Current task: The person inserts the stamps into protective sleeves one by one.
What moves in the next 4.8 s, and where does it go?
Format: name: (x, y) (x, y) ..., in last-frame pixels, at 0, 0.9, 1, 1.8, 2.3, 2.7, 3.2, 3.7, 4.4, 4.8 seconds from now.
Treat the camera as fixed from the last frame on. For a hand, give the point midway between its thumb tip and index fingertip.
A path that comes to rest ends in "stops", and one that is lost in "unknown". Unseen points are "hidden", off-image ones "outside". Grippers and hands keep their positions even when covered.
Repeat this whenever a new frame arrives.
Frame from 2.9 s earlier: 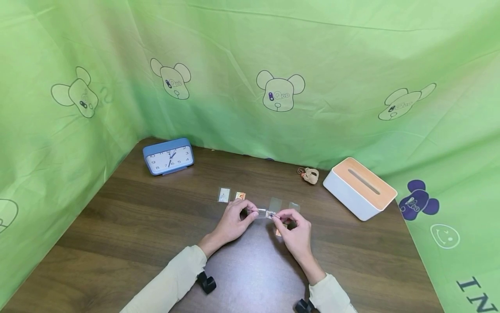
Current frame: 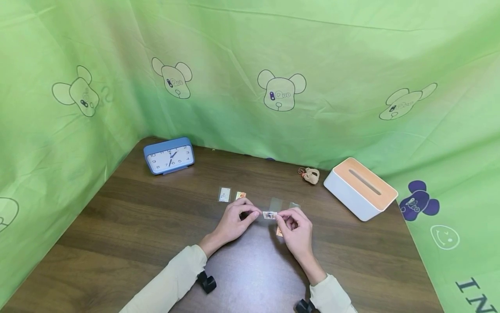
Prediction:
white stamp with dark picture: (270, 216) (268, 217) (268, 217) (265, 215) (264, 211) (259, 202) stops
clear plastic sleeve: (265, 215) (266, 216) (266, 216) (265, 215) (264, 211) (258, 203) stops
left hand: (263, 215) (263, 218) (263, 217) (262, 216) (260, 214) (255, 207) (256, 207) (256, 214) stops
right hand: (281, 218) (279, 218) (278, 219) (277, 219) (281, 217) (284, 216) (294, 220) (288, 228) (290, 231) (290, 226)

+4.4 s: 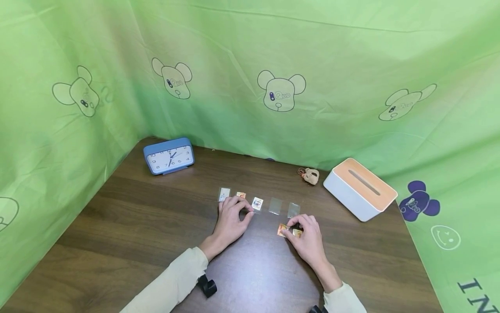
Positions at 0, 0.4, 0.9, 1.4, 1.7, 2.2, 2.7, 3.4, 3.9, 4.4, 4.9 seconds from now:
orange and yellow stamp: (283, 230) (284, 226) (294, 219) (299, 220) (299, 220) (298, 220) (297, 220) (295, 221) (292, 221) (290, 220) (287, 220)
clear plastic sleeve: (275, 206) (275, 206) (275, 206) (275, 206) (277, 207) (275, 209) (264, 210) (265, 211) (265, 213) stops
left hand: (256, 215) (257, 214) (265, 212) (275, 207) (280, 209) (278, 212) (270, 213) (266, 212) stops
right hand: (289, 232) (290, 226) (302, 221) (307, 222) (308, 222) (307, 222) (306, 222) (304, 222) (300, 222) (298, 221) (295, 221)

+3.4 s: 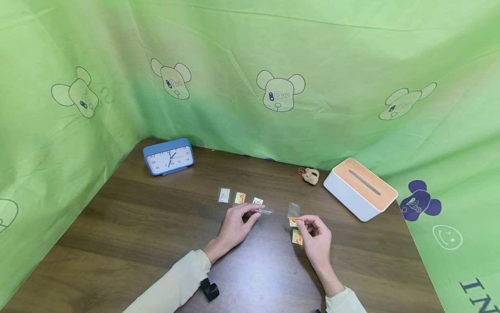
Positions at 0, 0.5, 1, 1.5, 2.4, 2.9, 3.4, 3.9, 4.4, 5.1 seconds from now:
orange and yellow stamp: (295, 222) (291, 222) (289, 220) (286, 220) (277, 216) (275, 216) stops
right hand: (304, 223) (301, 223) (298, 222) (295, 221) (287, 221) (285, 221) (283, 221) (282, 222) (281, 224) (283, 218)

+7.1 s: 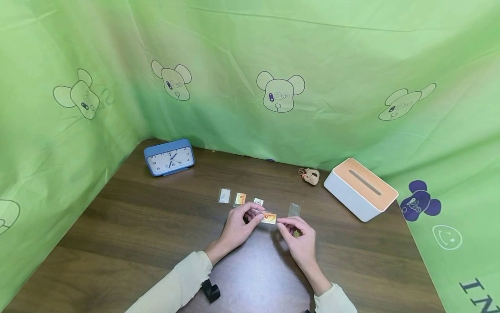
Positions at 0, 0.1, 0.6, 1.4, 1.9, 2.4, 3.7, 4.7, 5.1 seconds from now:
left hand: (268, 215) (268, 215) (268, 215) (269, 216) (269, 217) (266, 216) (279, 211) (274, 211) (274, 211)
right hand: (282, 225) (282, 225) (281, 225) (279, 226) (279, 226) (287, 223) (311, 228) (305, 233) (302, 239)

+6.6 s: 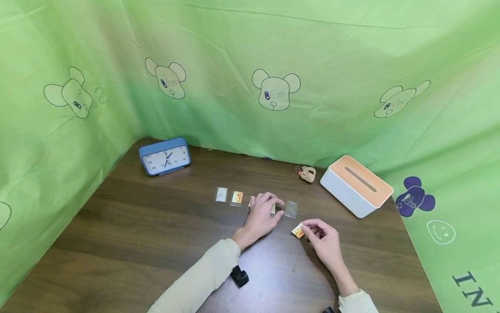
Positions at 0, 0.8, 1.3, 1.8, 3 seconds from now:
clear plastic sleeve: (291, 210) (291, 211) (290, 211) (290, 216) (277, 208)
left hand: (288, 211) (294, 212) (293, 211) (294, 215) (276, 211)

